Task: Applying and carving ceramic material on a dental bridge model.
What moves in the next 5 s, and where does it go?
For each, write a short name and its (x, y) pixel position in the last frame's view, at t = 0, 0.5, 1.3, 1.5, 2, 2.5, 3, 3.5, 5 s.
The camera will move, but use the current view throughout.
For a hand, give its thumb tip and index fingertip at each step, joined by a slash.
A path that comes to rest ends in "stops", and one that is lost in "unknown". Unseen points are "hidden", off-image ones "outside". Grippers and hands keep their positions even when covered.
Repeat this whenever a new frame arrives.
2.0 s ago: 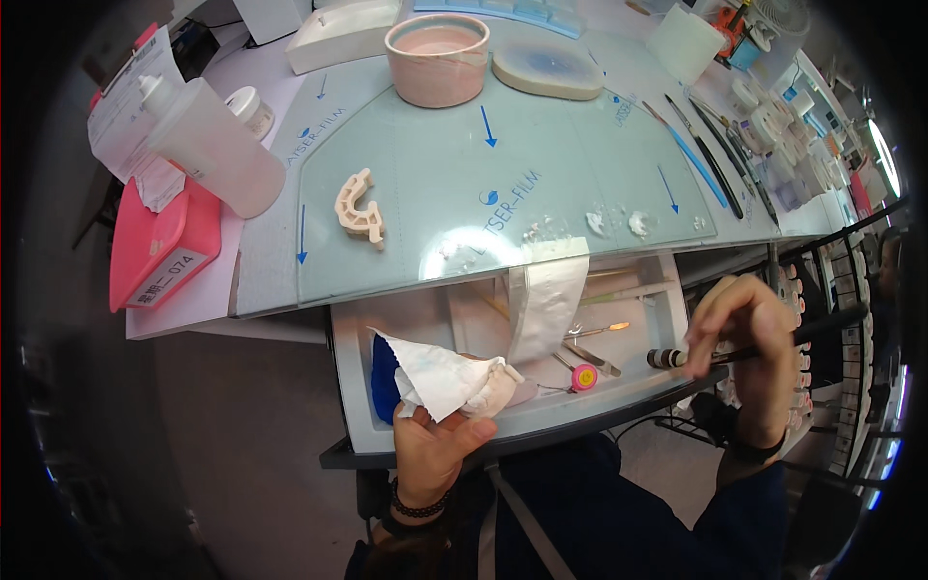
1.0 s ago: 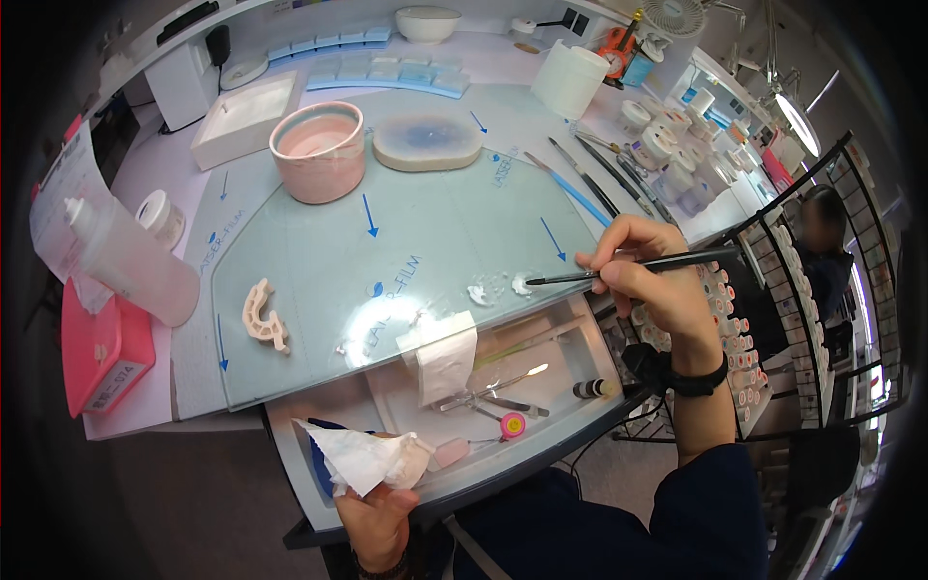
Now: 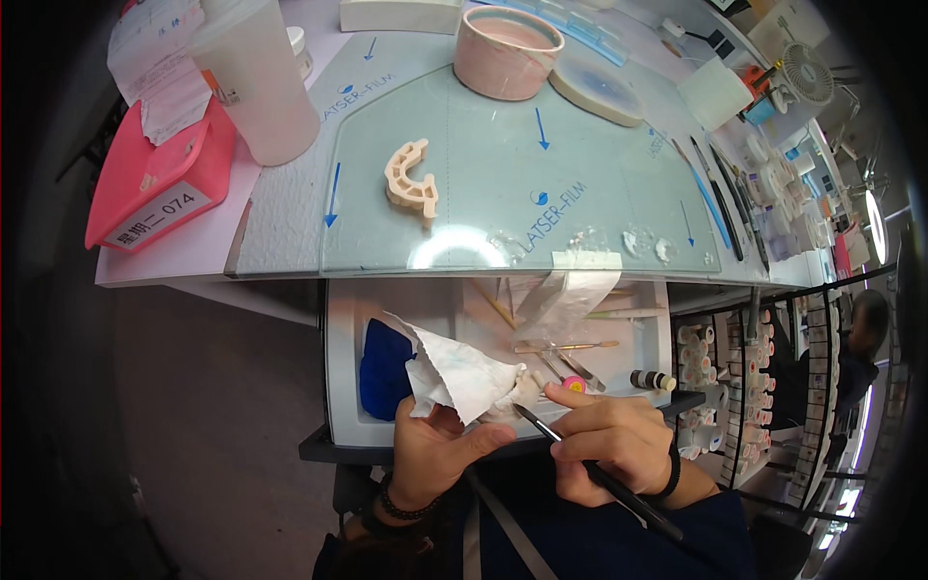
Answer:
black-handled brush: (599, 474) (598, 474) (592, 471) (595, 474) (766, 293) (749, 289) (696, 413) (605, 474) (595, 479)
dental bridge model with ceramic teeth: (513, 397) (513, 398) (512, 399) (511, 400) (497, 401) stops
left hand: (508, 432)/(485, 372) (506, 434)/(484, 371) (506, 435)/(484, 372) (505, 437)/(484, 374) (496, 441)/(460, 363) (495, 438)/(459, 362) (494, 439)/(473, 365) stops
right hand: (561, 451)/(558, 445) (558, 450)/(563, 449) (552, 449)/(552, 442) (557, 455)/(558, 444) (739, 276)/(739, 270) (715, 275)/(715, 271) (661, 428)/(646, 399) (571, 450)/(566, 453) (549, 462)/(555, 451)

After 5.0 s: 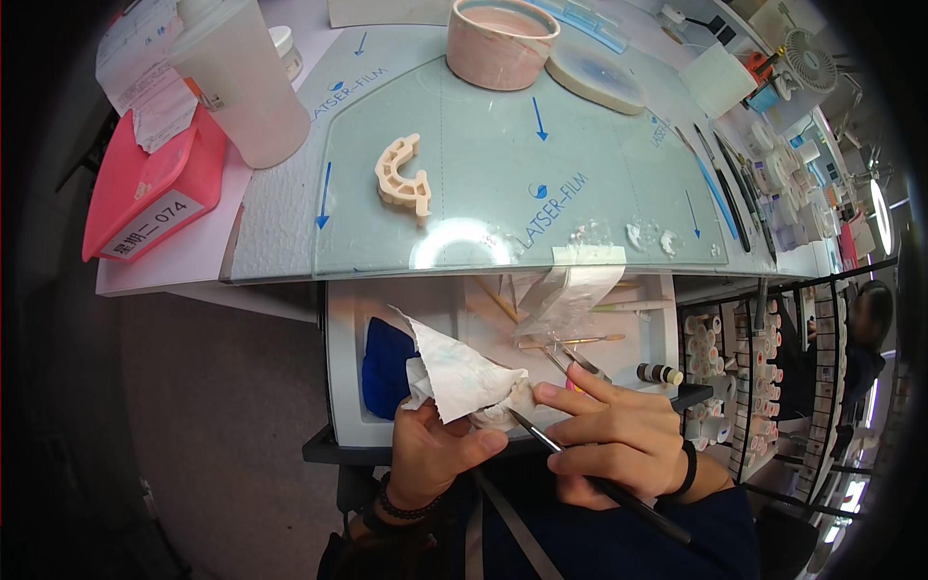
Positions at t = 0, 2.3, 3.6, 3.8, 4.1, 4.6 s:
black-handled brush: (599, 481) (598, 482) (595, 482) (600, 483) (624, 476) (767, 284)
right hand: (553, 463)/(558, 453) (549, 473)/(560, 451) (550, 485)/(555, 455) (550, 473)/(559, 454) (587, 448)/(593, 441) (737, 267)/(736, 263)

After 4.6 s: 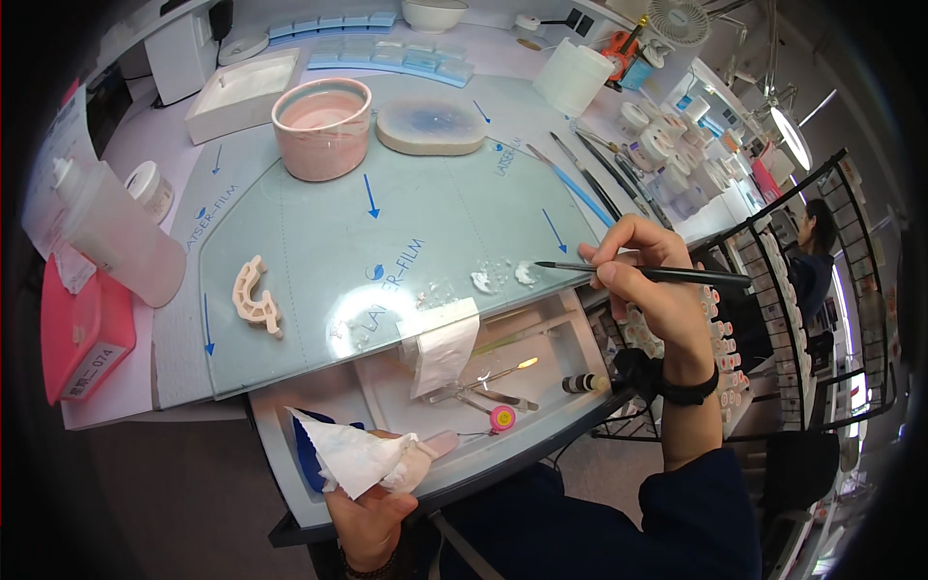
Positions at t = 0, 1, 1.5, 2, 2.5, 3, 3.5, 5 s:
black-handled brush: (645, 273) (512, 515) (514, 506) (648, 276) (635, 276) (520, 501) (503, 516) (498, 522)
white paper tissue: (355, 455) (375, 438) (376, 443) (358, 452) (361, 450) (374, 438) stops
dental bridge model with ceramic teeth: (407, 467) (422, 453) (422, 456) (409, 458) (410, 456) (421, 455) stops
left hand: (413, 501)/(366, 436) (426, 488)/(390, 434) (426, 491)/(391, 438) (410, 492)/(361, 431) (410, 490)/(361, 430) (424, 490)/(391, 437) stops
right hand: (605, 269)/(605, 264) (474, 497)/(459, 501) (480, 494)/(472, 490) (605, 268)/(604, 263) (588, 275)/(592, 269) (479, 492)/(459, 491) (464, 494)/(450, 497) (455, 507)/(450, 497)

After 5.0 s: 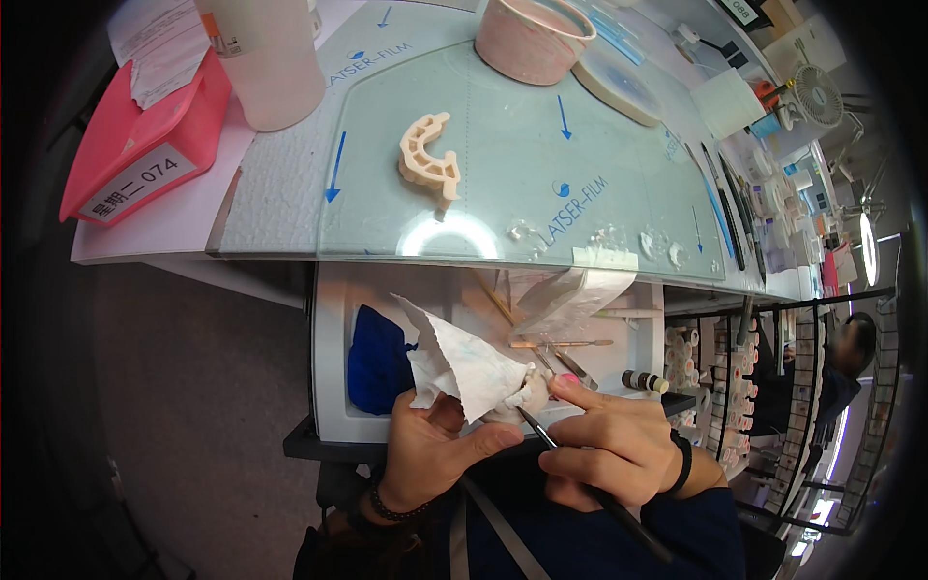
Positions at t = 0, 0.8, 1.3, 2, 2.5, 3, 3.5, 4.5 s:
black-handled brush: (593, 489) (594, 491) (714, 417) (646, 432) (640, 419) (740, 401) (791, 307) (621, 470)
white paper tissue: (464, 365) (462, 367) (463, 385) (488, 442) (510, 447) (598, 372) (725, 233) (725, 233)
dental bridge model with ceramic teeth: (522, 397) (522, 397) (529, 421) (565, 485) (582, 506) (562, 512) (526, 389) (553, 403)
left hand: (515, 437)/(488, 368) (512, 437)/(488, 370) (512, 457)/(490, 379) (545, 507)/(546, 420) (552, 528)/(576, 444) (543, 543)/(572, 425) (519, 404)/(503, 367) (552, 437)/(525, 350)
right hand: (548, 464)/(554, 451) (550, 466)/(556, 455) (664, 408)/(647, 366) (578, 450)/(566, 416) (582, 414)/(558, 405) (706, 354)/(719, 345) (793, 255)/(802, 258) (565, 452)/(615, 455)

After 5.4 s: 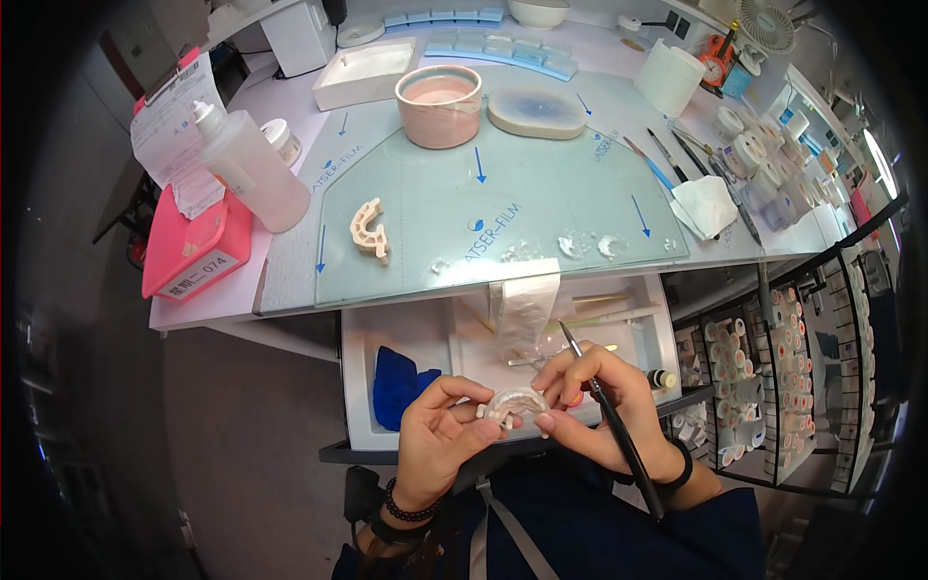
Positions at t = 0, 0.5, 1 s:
black-handled brush: (610, 418) (777, 266) (583, 74)
dental bridge model with ceramic teeth: (515, 407) (494, 400) (479, 397)
left hand: (495, 428)/(486, 392) (474, 414)/(463, 388) (454, 410)/(449, 386)
right hand: (544, 423)/(570, 400) (768, 223)/(725, 269) (514, 53)/(515, 115)

